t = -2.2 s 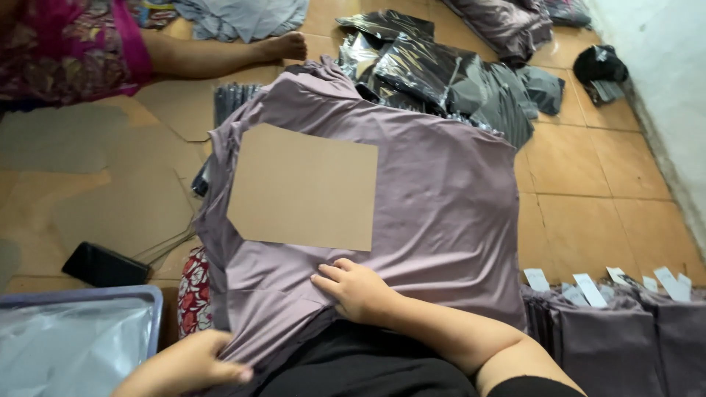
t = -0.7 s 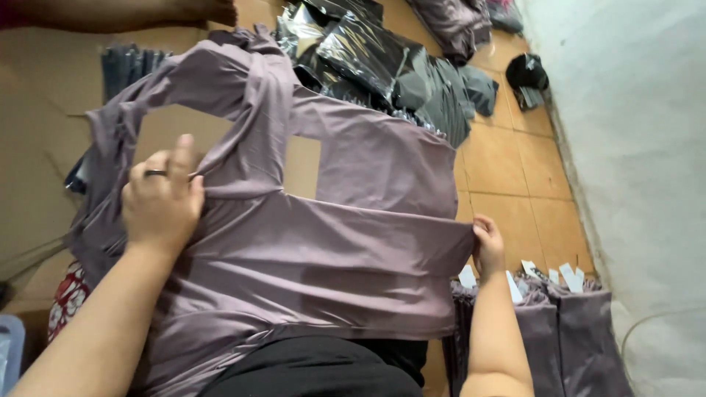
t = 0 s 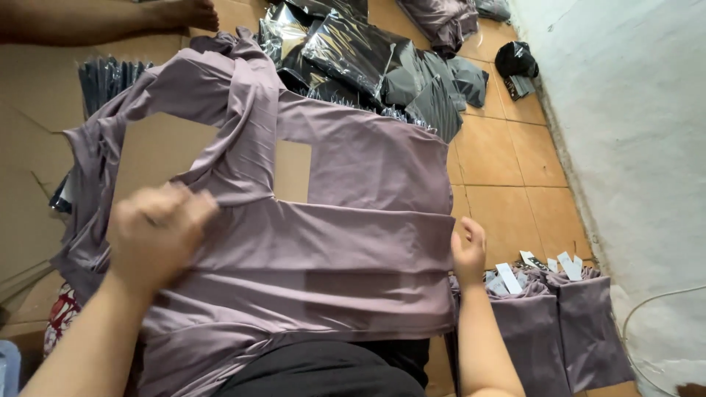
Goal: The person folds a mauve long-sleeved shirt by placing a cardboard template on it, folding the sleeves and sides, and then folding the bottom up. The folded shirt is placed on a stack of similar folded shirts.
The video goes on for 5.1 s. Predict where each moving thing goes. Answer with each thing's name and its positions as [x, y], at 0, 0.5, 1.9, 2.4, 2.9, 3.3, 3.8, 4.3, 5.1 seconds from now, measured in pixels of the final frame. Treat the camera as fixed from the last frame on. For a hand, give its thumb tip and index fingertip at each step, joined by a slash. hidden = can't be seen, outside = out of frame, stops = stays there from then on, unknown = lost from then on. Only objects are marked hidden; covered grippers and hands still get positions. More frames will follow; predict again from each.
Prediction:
mauve long-sleeved shirt: [309, 226] [300, 232] [265, 242] [245, 242] [251, 240] [267, 241] [277, 239] [276, 230] [274, 231]
left hand: [206, 213]/[198, 226] [212, 269]/[233, 239] [205, 252]/[188, 212] [187, 251]/[183, 234] [164, 247]/[169, 242] [167, 247]/[176, 250] [234, 236]/[224, 219] [265, 230]/[251, 187] [177, 154]/[153, 120]
right hand: [456, 235]/[461, 223] [440, 266]/[429, 240] [275, 177]/[260, 176] [371, 29]/[368, 31] [454, 36]/[451, 23] [474, 188]/[475, 192] [365, 227]/[350, 218] [290, 189]/[293, 182] [288, 195]/[285, 189]

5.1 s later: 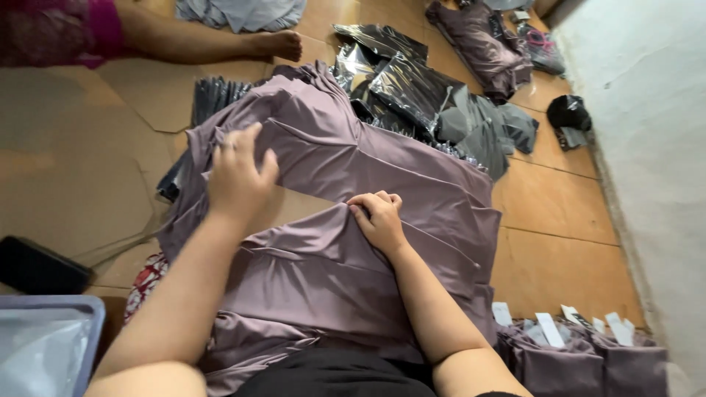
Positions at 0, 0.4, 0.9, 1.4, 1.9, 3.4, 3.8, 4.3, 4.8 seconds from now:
mauve long-sleeved shirt: [336, 237] [353, 231] [352, 239] [329, 229] [322, 228] [309, 246] [331, 252] [338, 264] [347, 255]
left hand: [271, 158]/[259, 128] [297, 110]/[272, 113] [289, 167]/[283, 167] [237, 261]/[215, 271] [230, 260]/[206, 271] [228, 262]/[232, 258] [224, 260]/[234, 256] [272, 232]/[277, 222] [344, 315]/[364, 265]
right hand: [351, 207]/[350, 202] [354, 208]/[352, 205] [351, 212]/[376, 181] [396, 242]/[390, 229] [513, 308]/[504, 293] [507, 223]/[494, 225] outside [478, 294]/[471, 296] [482, 284]/[485, 281]

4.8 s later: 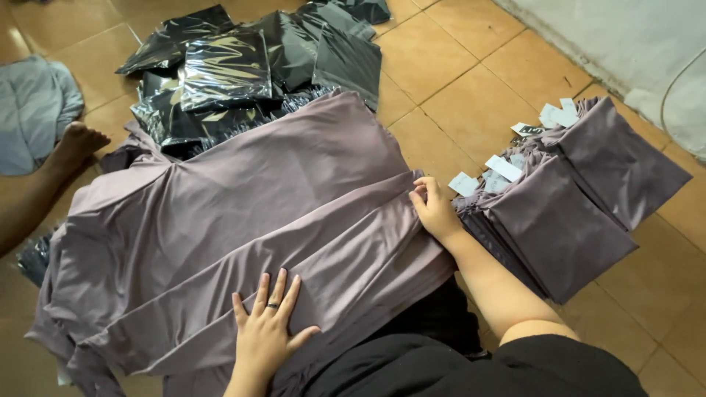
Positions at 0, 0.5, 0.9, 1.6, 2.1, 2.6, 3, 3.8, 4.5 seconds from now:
mauve long-sleeved shirt: [281, 281] [277, 279] [281, 280] [278, 285] [272, 291] [274, 292] [259, 298] [262, 293] [217, 370]
left hand: [319, 330]/[297, 281] [319, 329]/[295, 277] [320, 330]/[295, 277] [320, 330]/[292, 275] [321, 331]/[294, 278] [321, 330]/[296, 278] [320, 329]/[295, 277] [405, 273]/[376, 230] outside/[152, 376]
right hand: [418, 191]/[420, 186] [409, 201]/[413, 206] [416, 201]/[419, 184] [361, 249]/[361, 209] [420, 189]/[411, 173] [432, 198]/[425, 190] [403, 231]/[396, 204] [382, 248]/[387, 224] [326, 309]/[309, 297]

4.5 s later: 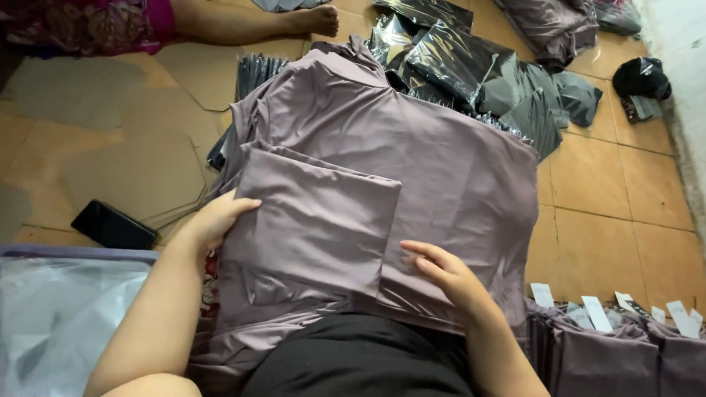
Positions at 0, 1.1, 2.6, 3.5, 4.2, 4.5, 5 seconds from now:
mauve long-sleeved shirt: [314, 229] [384, 219] [441, 238] [596, 394] [614, 380] [611, 383] [608, 379]
left hand: [268, 208]/[270, 193] [340, 206]/[344, 170] [326, 179]/[331, 154] [338, 189]/[341, 164] [343, 189]/[343, 165] [344, 190]/[344, 163] [313, 193]/[302, 154]
right hand: [419, 263]/[406, 245] [458, 243]/[468, 225] [486, 278]/[482, 271] outside [612, 315]/[629, 321] [610, 316]/[626, 322] [613, 319]/[648, 331]

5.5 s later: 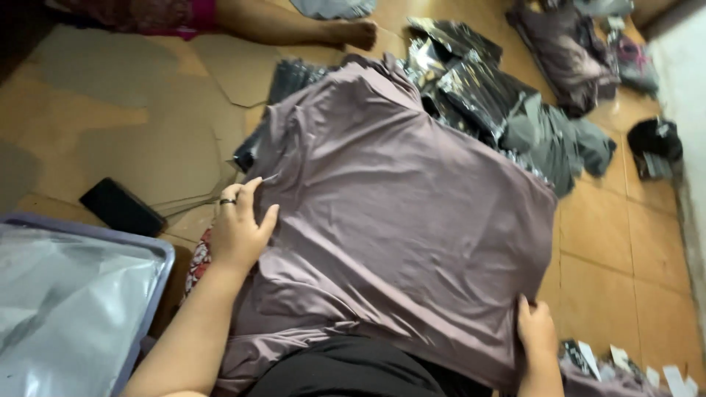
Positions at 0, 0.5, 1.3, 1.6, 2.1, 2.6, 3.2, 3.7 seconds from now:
mauve long-sleeved shirt: [392, 221] [393, 228] [388, 221] [388, 221] [388, 221] [388, 221] [388, 221] [422, 245]
brown cardboard template: [154, 165] [154, 165] [154, 165] [151, 149] [141, 145] [352, 233] [414, 224] [374, 218]
left hand: [273, 208]/[260, 185] [269, 202]/[255, 186] [225, 187]/[203, 168] [220, 191]/[195, 176] [171, 161]/[173, 162] [219, 194]/[246, 199] [254, 249]/[245, 232] [279, 289]/[248, 297]
right hand: [522, 295]/[528, 306] [556, 330]/[548, 347] [468, 277]/[484, 252] [468, 273]/[483, 250] [467, 275]/[483, 252] [416, 277]/[471, 252] [455, 269]/[453, 262] [359, 255]/[349, 249]

